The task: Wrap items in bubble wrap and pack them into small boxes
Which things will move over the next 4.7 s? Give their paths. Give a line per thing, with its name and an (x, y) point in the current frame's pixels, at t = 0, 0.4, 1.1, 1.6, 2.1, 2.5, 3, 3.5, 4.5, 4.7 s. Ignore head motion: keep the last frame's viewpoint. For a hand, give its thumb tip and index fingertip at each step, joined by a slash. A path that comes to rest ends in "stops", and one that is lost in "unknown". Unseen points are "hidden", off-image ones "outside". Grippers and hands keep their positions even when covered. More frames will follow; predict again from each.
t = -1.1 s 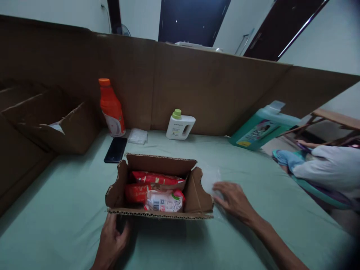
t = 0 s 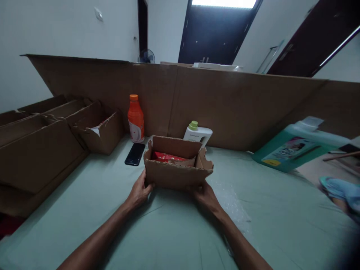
clear bubble wrap sheet: (224, 197) (224, 197) (224, 197) (226, 211) (189, 215) (182, 224) (179, 233) (173, 230) stops
clear bubble wrap sheet: (235, 209) (235, 209) (235, 209) (235, 209) (235, 209) (235, 209) (235, 209) (224, 215) (175, 250) (172, 251)
left hand: (154, 183)/(152, 170) (149, 194)/(145, 175) (155, 183)/(150, 167) (150, 240)/(154, 223) (149, 230)/(144, 208) (166, 240)/(165, 215) (142, 212)/(147, 190) (158, 243)/(159, 223) (148, 236)/(150, 208) (143, 235)/(144, 208)
right hand: (190, 186)/(190, 178) (211, 200)/(209, 190) (209, 189)/(207, 180) (224, 203)/(224, 199) (177, 252)/(173, 234) (198, 198)/(199, 194) (215, 232)/(219, 218) (239, 236)/(232, 229) (205, 260)/(199, 224) (205, 250)/(197, 232)

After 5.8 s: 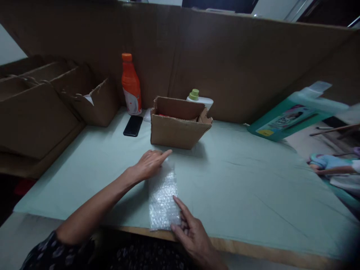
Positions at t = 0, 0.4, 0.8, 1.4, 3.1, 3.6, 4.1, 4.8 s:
small open cardboard box with red packets: (179, 125) (179, 125) (179, 125) (179, 125) (171, 157) (165, 157) (169, 158) (169, 158)
clear bubble wrap sheet: (163, 192) (163, 190) (161, 180) (164, 188) hidden (155, 168) (164, 164) (156, 166)
clear bubble wrap sheet: (164, 197) (163, 194) (161, 186) (165, 191) hidden (155, 168) (164, 164) (156, 166)
left hand: (157, 165)/(170, 152) (139, 217)/(158, 195) (153, 194)/(154, 176) (154, 195)/(157, 180) (150, 171)/(163, 168) (142, 176)/(153, 170) (125, 184)/(113, 164) (144, 177)/(143, 158)
right hand: (175, 221)/(173, 198) (173, 220)/(166, 213) (179, 216)/(176, 201) (171, 197)/(168, 189) unknown

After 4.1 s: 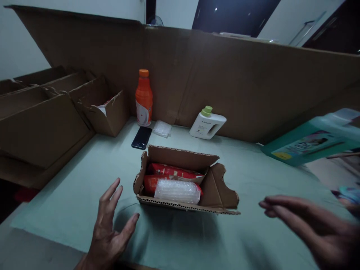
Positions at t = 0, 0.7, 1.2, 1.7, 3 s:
small open cardboard box with red packets: (181, 184) (181, 184) (181, 184) (219, 189) (73, 135)
clear bubble wrap sheet: (177, 191) (166, 191) (178, 192) (207, 191) (77, 127)
clear bubble wrap sheet: (177, 191) (166, 191) (178, 192) (207, 191) (77, 127)
left hand: (132, 209)/(122, 189) (153, 206)/(158, 189) (131, 205)/(115, 178) (179, 201)/(167, 170) (82, 172)/(58, 163)
right hand: (265, 203)/(259, 197) (189, 250)/(168, 212) unknown

